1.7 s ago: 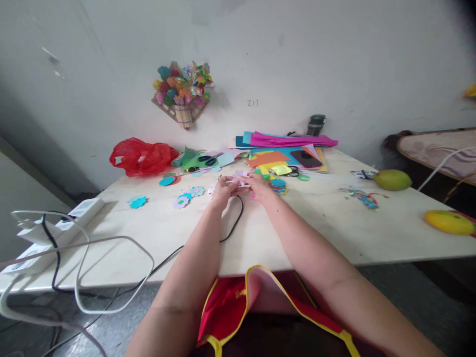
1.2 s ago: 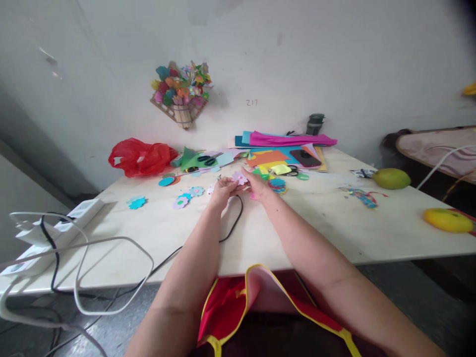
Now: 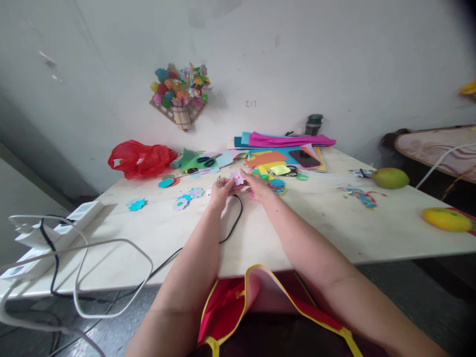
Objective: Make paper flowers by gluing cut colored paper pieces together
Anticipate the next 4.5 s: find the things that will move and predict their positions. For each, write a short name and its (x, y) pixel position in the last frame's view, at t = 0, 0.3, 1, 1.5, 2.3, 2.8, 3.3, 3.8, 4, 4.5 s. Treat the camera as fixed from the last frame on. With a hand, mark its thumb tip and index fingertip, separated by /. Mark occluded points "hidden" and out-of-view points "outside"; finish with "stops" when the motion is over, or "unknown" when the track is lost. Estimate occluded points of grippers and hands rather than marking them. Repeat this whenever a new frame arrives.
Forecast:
left hand: (237, 177)/(232, 183) (238, 178)/(234, 183) (238, 177)/(234, 184) (238, 178)/(234, 184) (237, 177)/(235, 182) (237, 177)/(235, 183) (225, 170)/(233, 182) (232, 174)/(232, 183) stops

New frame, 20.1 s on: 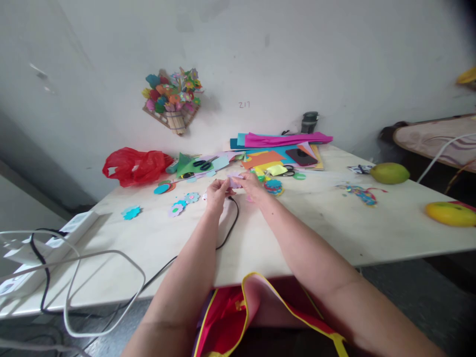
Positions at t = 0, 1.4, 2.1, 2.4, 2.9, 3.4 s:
left hand: (231, 178)/(227, 186) (234, 178)/(230, 186) (222, 173)/(228, 184) (226, 175)/(229, 185) (234, 179)/(231, 185) (220, 172)/(230, 183)

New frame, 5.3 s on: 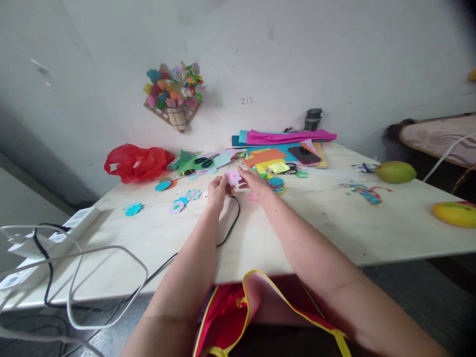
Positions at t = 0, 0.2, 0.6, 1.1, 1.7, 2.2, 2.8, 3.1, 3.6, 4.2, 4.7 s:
lilac paper flower with pink center: (233, 178) (233, 178) (234, 179) (233, 178) (233, 177) (239, 179) stops
left hand: (228, 171)/(229, 182) (229, 172)/(229, 182) (216, 167)/(226, 180) (229, 173)/(229, 180) (234, 176)/(231, 180) (240, 182)/(236, 184) (238, 180)/(236, 184) (238, 179)/(236, 184) (235, 176)/(234, 184) (243, 184)/(237, 189) (246, 183)/(241, 188)
right hand: (235, 168)/(237, 178) (235, 172)/(238, 177) (237, 174)/(242, 179) (241, 167)/(241, 172) (254, 172)/(259, 177) (242, 176)/(246, 182) (239, 176)/(245, 182) (238, 176)/(243, 181) (243, 175)/(245, 179) (240, 176)/(246, 182) (238, 175)/(244, 183)

